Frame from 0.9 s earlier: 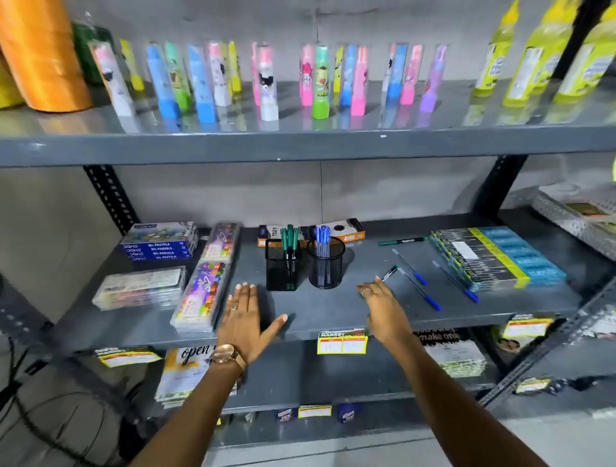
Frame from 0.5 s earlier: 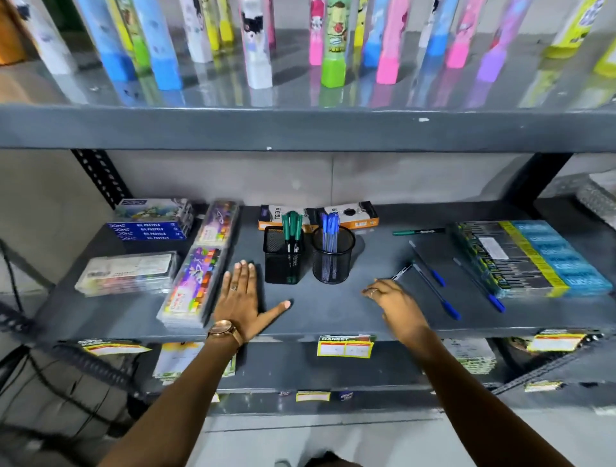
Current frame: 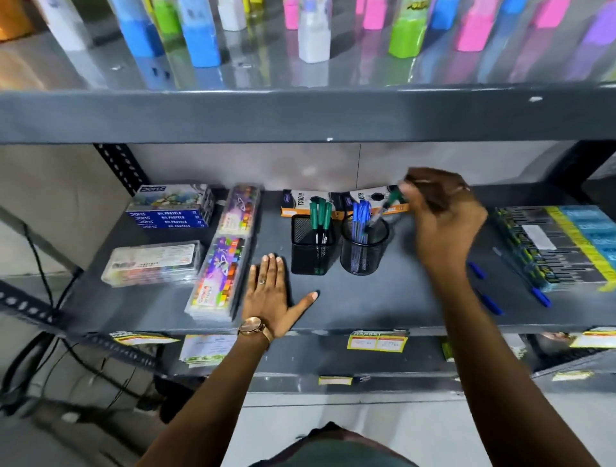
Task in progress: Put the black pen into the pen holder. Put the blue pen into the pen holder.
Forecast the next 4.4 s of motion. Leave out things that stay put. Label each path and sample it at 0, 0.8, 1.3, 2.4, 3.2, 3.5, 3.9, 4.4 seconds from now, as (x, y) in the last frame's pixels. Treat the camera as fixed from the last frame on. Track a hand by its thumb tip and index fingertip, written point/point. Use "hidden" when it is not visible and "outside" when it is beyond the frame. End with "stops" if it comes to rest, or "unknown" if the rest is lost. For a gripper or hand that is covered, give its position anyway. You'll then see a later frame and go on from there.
black pen with green cap: (385, 205) (301, 224) stops
blue ballpoint pen: (484, 299) (484, 299) (478, 283) (400, 200) hidden hidden hidden hidden
blue ballpoint pen: (475, 269) (475, 269) (475, 269) (475, 269) (475, 269) (462, 250) (445, 203) (376, 230)
right hand: (406, 181)/(412, 170) (370, 212)/(379, 203) (483, 308)/(506, 303) (414, 190)/(428, 172) (469, 262)/(494, 255) (478, 272)/(501, 273) (473, 181)/(479, 171) (371, 211)/(378, 207)

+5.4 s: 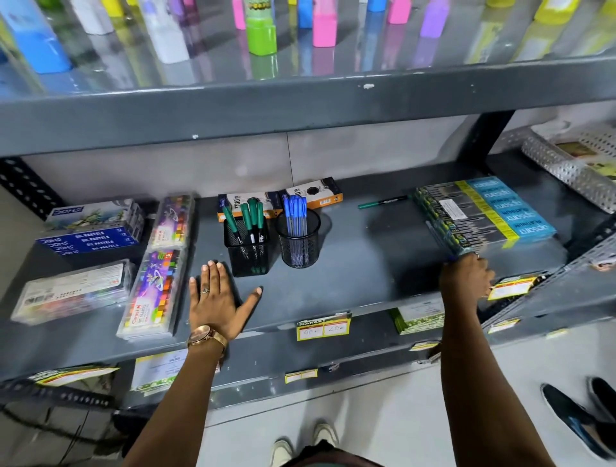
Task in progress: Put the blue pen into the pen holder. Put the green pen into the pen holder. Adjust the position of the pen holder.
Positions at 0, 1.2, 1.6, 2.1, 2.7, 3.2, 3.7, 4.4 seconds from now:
blue ballpoint pen: (445, 244) (292, 216) hidden hidden hidden hidden hidden hidden
green pen: (383, 202) (383, 202) (383, 202) (391, 208) (251, 184) (236, 222) hidden hidden
round black mesh pen holder: (299, 241) (299, 241) (299, 241) (299, 241) (299, 241) (299, 241) (283, 228) (294, 237)
left hand: (257, 288)/(216, 262) (251, 283)/(215, 259) (252, 284)/(216, 260) (253, 284)/(217, 259) (252, 284)/(215, 259) (251, 283)/(215, 259) (254, 278)/(212, 259) (270, 257)/(227, 240)
right hand: (455, 267)/(472, 267) (298, 211)/(303, 201) (355, 202)/(353, 194) (370, 215)/(363, 215) (264, 159)/(271, 152) (235, 211)/(239, 199) (277, 218)/(290, 197) (280, 255)/(313, 226)

